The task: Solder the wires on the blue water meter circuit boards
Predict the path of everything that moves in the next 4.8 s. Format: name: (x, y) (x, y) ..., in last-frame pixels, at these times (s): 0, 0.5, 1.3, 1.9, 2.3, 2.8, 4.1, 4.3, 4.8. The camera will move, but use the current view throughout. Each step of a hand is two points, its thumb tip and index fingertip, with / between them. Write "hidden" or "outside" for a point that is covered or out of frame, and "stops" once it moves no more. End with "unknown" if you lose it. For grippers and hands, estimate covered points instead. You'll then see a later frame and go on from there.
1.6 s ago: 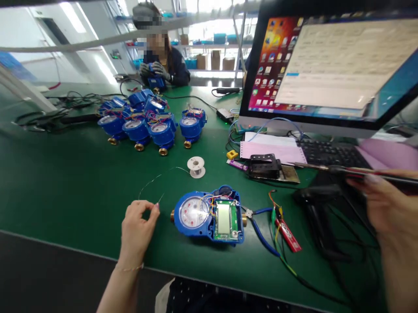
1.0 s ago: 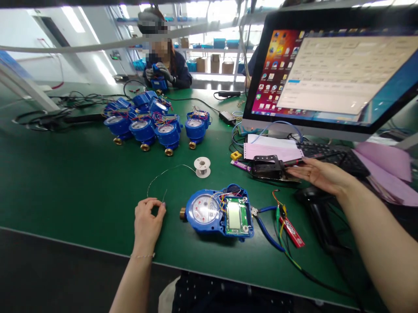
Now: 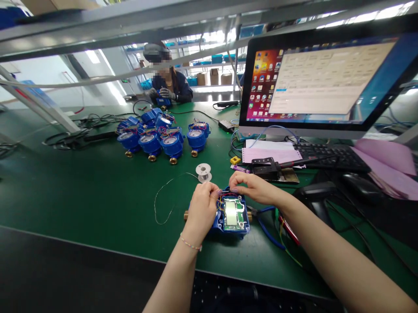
blue water meter with open circuit board: (221, 213) (221, 213) (222, 220) (225, 227) (225, 232) stops
red lighter: (291, 231) (291, 231) (291, 231) (291, 231) (291, 231) (305, 226) (272, 253) stops
left hand: (217, 190)/(218, 197) (214, 188)/(215, 194) (222, 200)/(221, 207) (228, 214)/(228, 219) (229, 228)/(231, 231) (232, 235)/(233, 240) (239, 243)/(239, 251) (240, 244)/(240, 253) (241, 243)/(242, 253)
right hand: (231, 189)/(234, 193) (232, 191)/(233, 194) (231, 198)/(231, 199) (285, 188)/(278, 188) (297, 214)/(294, 215) (310, 235)/(308, 231) (261, 233)/(276, 268) stops

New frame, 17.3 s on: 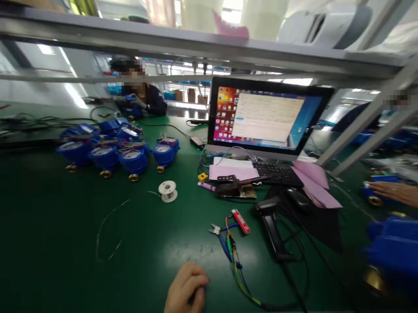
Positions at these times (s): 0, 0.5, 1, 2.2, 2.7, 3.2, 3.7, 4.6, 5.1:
blue water meter with open circuit board: (316, 249) (189, 253) (170, 247) (168, 261) (167, 264) (167, 261) stops
left hand: (197, 284)/(206, 286) (153, 298)/(131, 288) (164, 277)/(147, 238) (181, 250)/(171, 248) (167, 244)/(171, 245) (160, 240)/(158, 246) (160, 242)/(156, 248) (160, 246)/(156, 255) (164, 252)/(163, 257)

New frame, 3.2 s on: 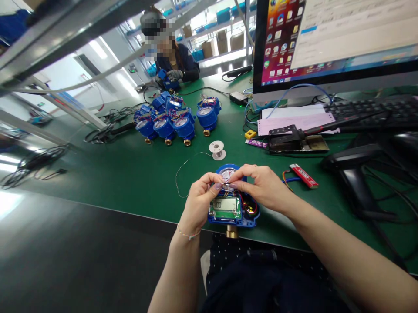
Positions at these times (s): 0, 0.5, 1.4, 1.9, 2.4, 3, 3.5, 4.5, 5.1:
blue water meter with open circuit board: (231, 198) (231, 198) (230, 198) (232, 198) (236, 199) (249, 201) (256, 202) stops
red lighter: (304, 176) (304, 176) (304, 176) (304, 176) (299, 171) (295, 202) (293, 219) stops
left hand: (222, 182)/(221, 187) (222, 184)/(220, 189) (223, 187)/(221, 193) (227, 192)/(227, 196) (229, 195)/(230, 196) (255, 208)/(257, 210) (268, 212)/(270, 214) (275, 212)/(277, 212) (274, 213)/(277, 218)
right hand: (232, 183)/(228, 184) (239, 178)/(232, 178) (234, 188)/(227, 190) (233, 194)/(236, 195) (300, 171)/(299, 172) (286, 181)/(290, 211) (284, 205)/(301, 233) stops

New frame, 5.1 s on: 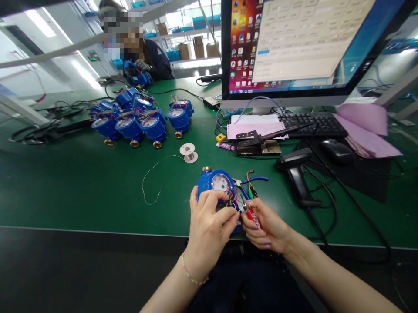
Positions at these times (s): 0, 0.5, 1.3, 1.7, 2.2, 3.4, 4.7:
red lighter: (252, 216) (252, 215) (251, 211) (251, 211) (250, 209) (251, 216) (273, 179)
right hand: (245, 203)/(256, 227) (246, 205)/(258, 227) (243, 200)/(254, 221) (244, 200)/(253, 220) (244, 195)/(254, 221) (245, 205)/(257, 228) (268, 183)/(265, 181)

